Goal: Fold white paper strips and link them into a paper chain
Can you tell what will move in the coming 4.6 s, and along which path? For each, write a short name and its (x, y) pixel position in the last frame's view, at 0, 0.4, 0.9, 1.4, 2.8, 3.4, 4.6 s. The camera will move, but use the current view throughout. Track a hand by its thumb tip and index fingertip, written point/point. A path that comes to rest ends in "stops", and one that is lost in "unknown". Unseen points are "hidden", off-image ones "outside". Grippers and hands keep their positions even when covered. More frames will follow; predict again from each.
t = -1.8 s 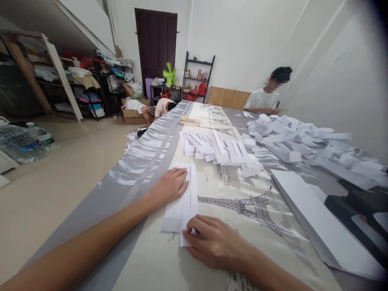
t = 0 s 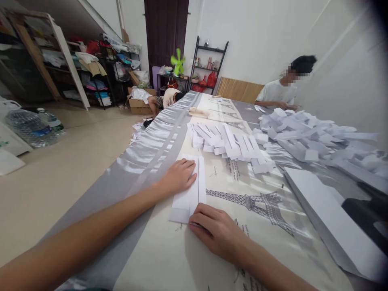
left hand: (196, 173)/(196, 166) (197, 174)/(197, 167) (196, 174)/(198, 168) (196, 172)/(198, 170) (198, 218)/(186, 202) (198, 219)/(187, 202) (196, 222)/(185, 201)
right hand: (193, 224)/(190, 229) (192, 219)/(193, 229) (189, 223)/(205, 211) (188, 226)/(206, 210) (212, 220)/(210, 228) (213, 227)/(207, 233) (209, 224)/(208, 224)

